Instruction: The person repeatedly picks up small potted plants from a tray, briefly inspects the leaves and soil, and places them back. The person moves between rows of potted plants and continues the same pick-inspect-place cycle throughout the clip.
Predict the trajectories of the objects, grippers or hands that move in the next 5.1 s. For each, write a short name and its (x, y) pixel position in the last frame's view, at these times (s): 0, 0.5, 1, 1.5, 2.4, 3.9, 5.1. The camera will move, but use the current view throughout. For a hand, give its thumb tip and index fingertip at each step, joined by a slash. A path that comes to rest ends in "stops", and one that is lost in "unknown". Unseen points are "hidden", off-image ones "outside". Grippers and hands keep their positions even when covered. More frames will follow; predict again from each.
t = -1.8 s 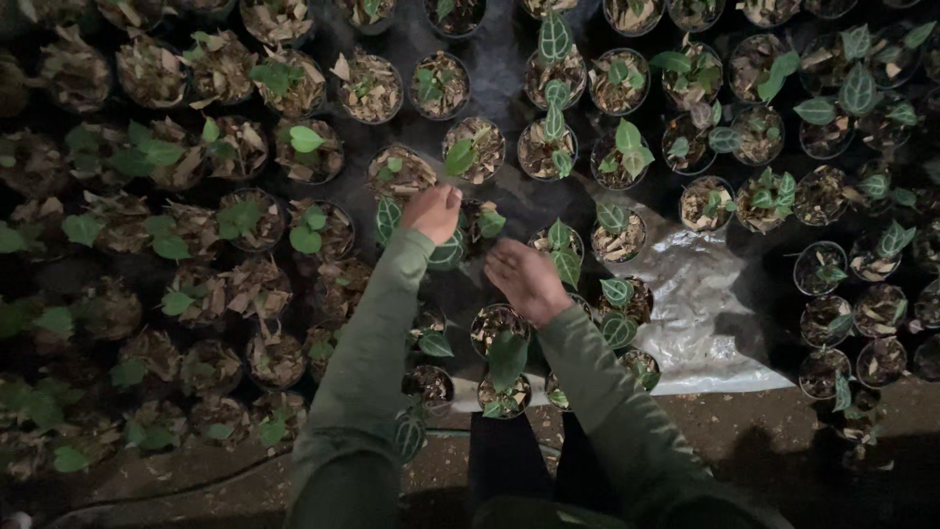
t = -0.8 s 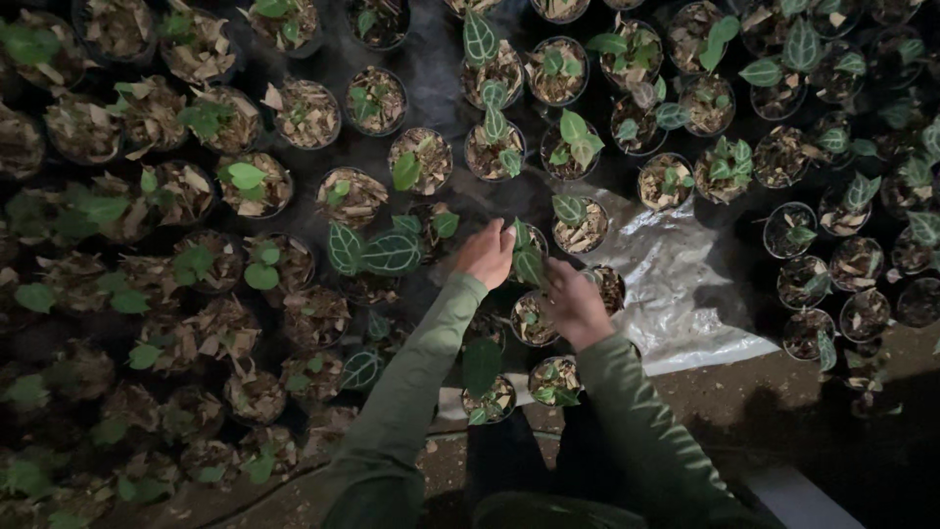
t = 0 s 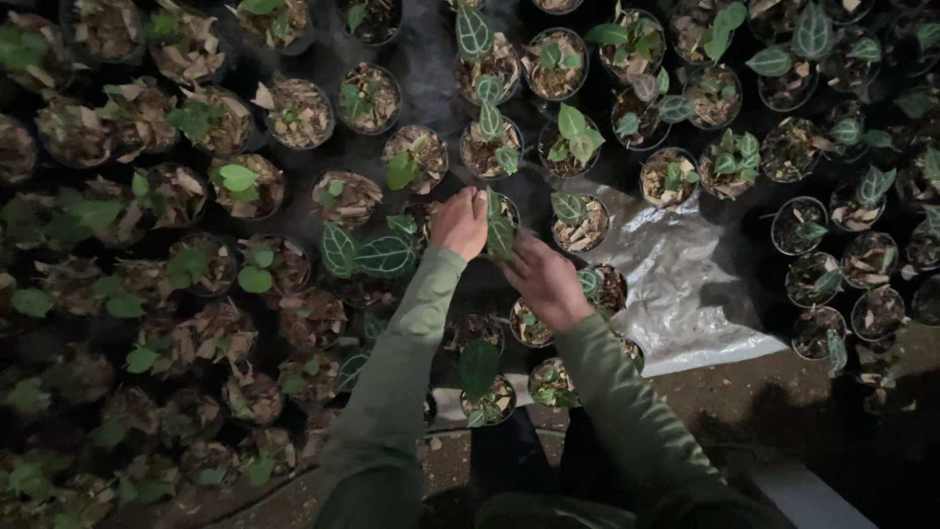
pot with one veined leaf and pale chips: (580, 223) (567, 228) (550, 219) (533, 216) (527, 230) hidden hidden
pot with pale green leaves: (568, 148) (568, 148) (568, 148) (568, 148) (546, 151) hidden hidden
left hand: (484, 191)/(475, 187) (556, 244)/(534, 216) (541, 240)/(520, 213) (532, 241)/(528, 206) (542, 122)/(512, 117) outside outside
right hand: (530, 244)/(518, 231) (609, 234)/(608, 218) (584, 222)/(578, 207) (577, 215)/(571, 202) (573, 185)/(569, 170) outside outside

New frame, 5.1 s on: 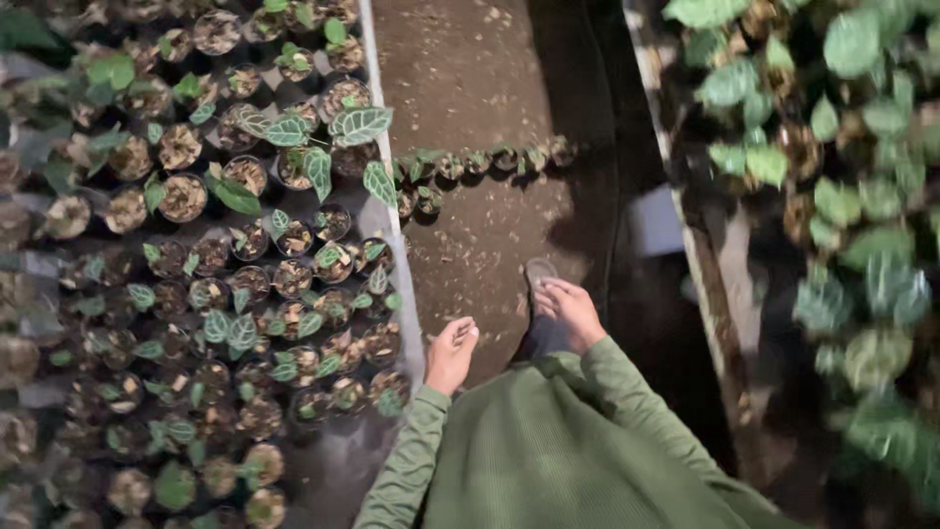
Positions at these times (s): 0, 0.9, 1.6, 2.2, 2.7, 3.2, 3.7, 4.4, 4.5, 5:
pot with tall white-veined leaf: hidden hidden hidden (629, 110) (632, 130) (606, 93) outside outside outside outside
left hand: (474, 331)/(469, 319) (526, 189)/(523, 189) (566, 119)/(565, 124) (573, 146)/(570, 150) (561, 163)/(559, 167) (554, 106)/(551, 108) outside outside outside outside
right hand: (552, 288)/(543, 281) (573, 140)/(565, 139) (621, 112)/(621, 117) (615, 116)/(611, 124) (630, 126)/(630, 135) (603, 99)/(601, 98) outside outside outside outside

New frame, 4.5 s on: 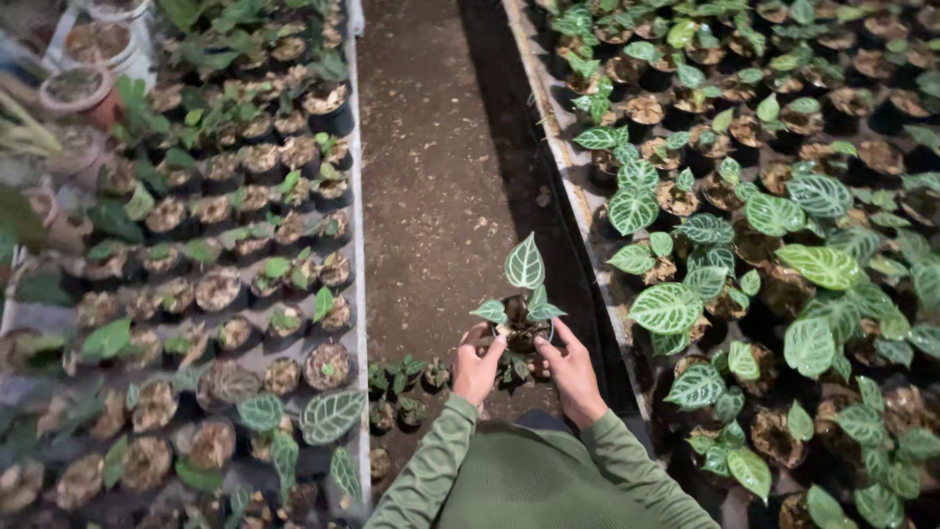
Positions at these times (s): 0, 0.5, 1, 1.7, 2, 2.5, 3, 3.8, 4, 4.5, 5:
pot with tall white-veined leaf: (523, 323) (550, 372) (520, 491) outside outside outside outside outside outside outside outside
left hand: (502, 338)/(489, 323) (524, 383)/(516, 363) (492, 501)/(470, 479) outside outside outside outside outside outside outside outside
right hand: (538, 342)/(543, 315) (577, 362)/(558, 343) (540, 450)/(517, 442) outside outside outside outside outside outside outside outside

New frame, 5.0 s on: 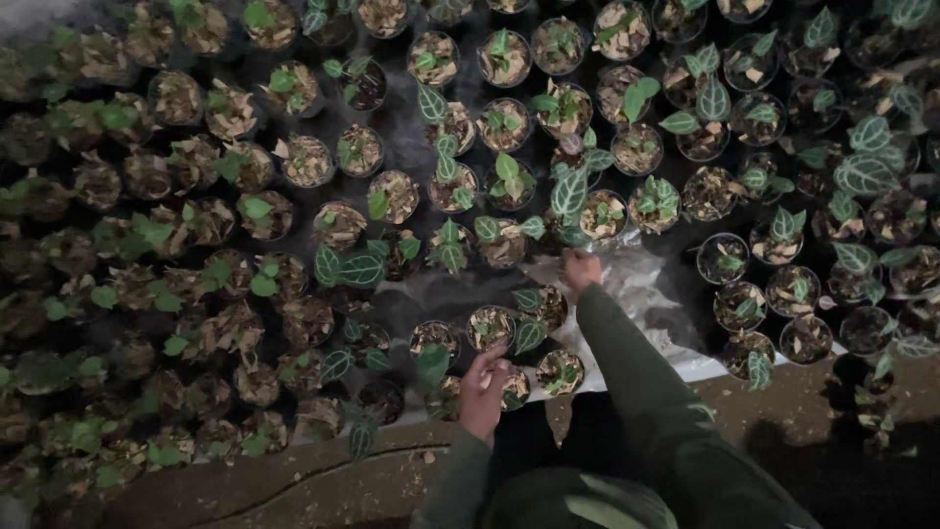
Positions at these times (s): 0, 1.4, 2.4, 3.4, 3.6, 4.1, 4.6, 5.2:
pot with tall white-veined leaf: (558, 232) (544, 254) stops
pot with broad dark green leaf: (433, 345) (433, 345) (433, 345) (470, 352) (468, 353) (451, 340) (445, 342) (415, 333)
left hand: (505, 364)/(507, 348) (653, 432)/(657, 416) (565, 440)/(562, 424) (475, 389)/(454, 359) (474, 388)/(453, 358) (464, 377)/(439, 347) (459, 367)/(430, 348) (480, 383)/(476, 369)
right hand: (562, 243)/(556, 249) (707, 433)/(698, 422) (641, 438)/(633, 426) (505, 359)/(497, 327) (504, 365)/(500, 328) (491, 344)/(486, 315) (489, 350)/(483, 316) (528, 372)/(531, 356)

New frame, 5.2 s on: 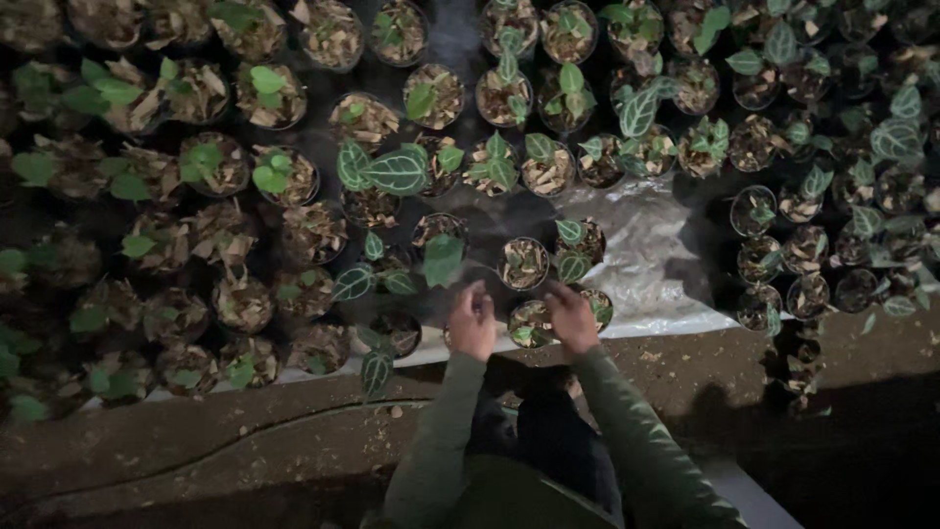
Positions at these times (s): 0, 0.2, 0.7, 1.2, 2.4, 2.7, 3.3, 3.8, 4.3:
pot with wood chips and tiny sprout: (523, 263) (523, 263) (509, 247) (503, 230) (493, 220) stops
pot with two striped leaves: (580, 242) (580, 242) (580, 242) (580, 242) (580, 242) (576, 214) (559, 217) stops
small pot with green seedling: (470, 326) (470, 326) (470, 326) (470, 326) (470, 326) (470, 326) (470, 326) (470, 326) (436, 308)
left hand: (487, 300)/(482, 286) (504, 277)/(484, 257) (501, 271)/(483, 251) (502, 268)/(497, 249) (538, 223)/(532, 218) (524, 215)/(525, 211) (501, 264)/(508, 245) (442, 343)/(422, 329) (441, 335)/(418, 317)
right hand: (545, 295)/(545, 281) (529, 294)/(537, 276) (514, 272)/(536, 245) (511, 261)/(529, 234) (604, 234)/(601, 233) (601, 221)/(591, 221) (610, 223)/(603, 217) (465, 323)/(473, 288) (459, 307)/(459, 268)

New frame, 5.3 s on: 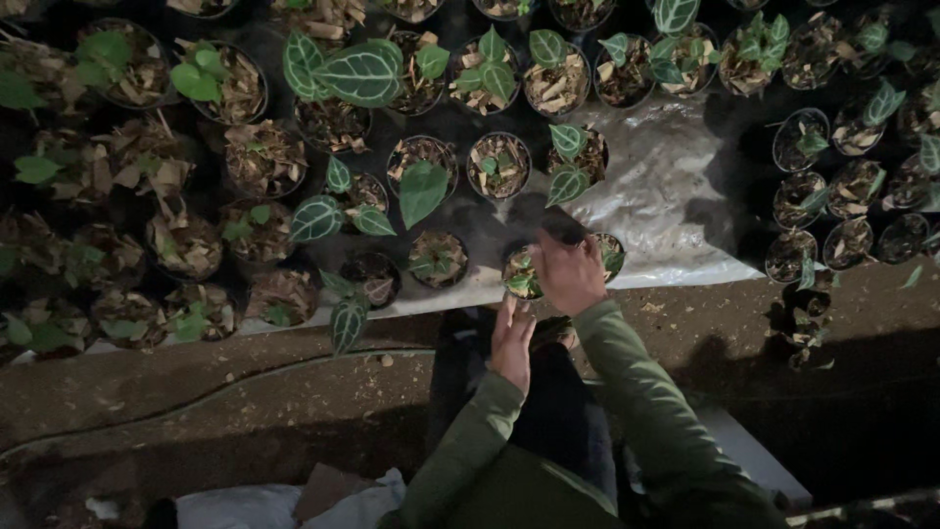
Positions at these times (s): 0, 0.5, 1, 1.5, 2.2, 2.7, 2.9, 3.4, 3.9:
small pot with leafy seedling: (527, 270) (507, 260) (509, 256) stops
small pot with narrow-leaved seedling: (602, 256) (602, 256) (602, 256) (602, 256) (583, 258) (569, 243) (556, 242) stops
left hand: (521, 313)/(509, 293) (509, 302)/(484, 274) (509, 301)/(482, 271) (514, 316)/(499, 290) (571, 308)/(548, 269) (556, 300)/(533, 263) (549, 304)/(528, 268) (566, 346)/(561, 318) (762, 453)/(758, 413)
right hand: (531, 247)/(537, 227) (527, 245)/(535, 212) (528, 247)/(536, 216) (612, 254)/(609, 241) (626, 258)/(605, 251) (602, 245)/(586, 242) (604, 253)/(588, 249) (671, 368)/(660, 358) (853, 520)/(868, 499)

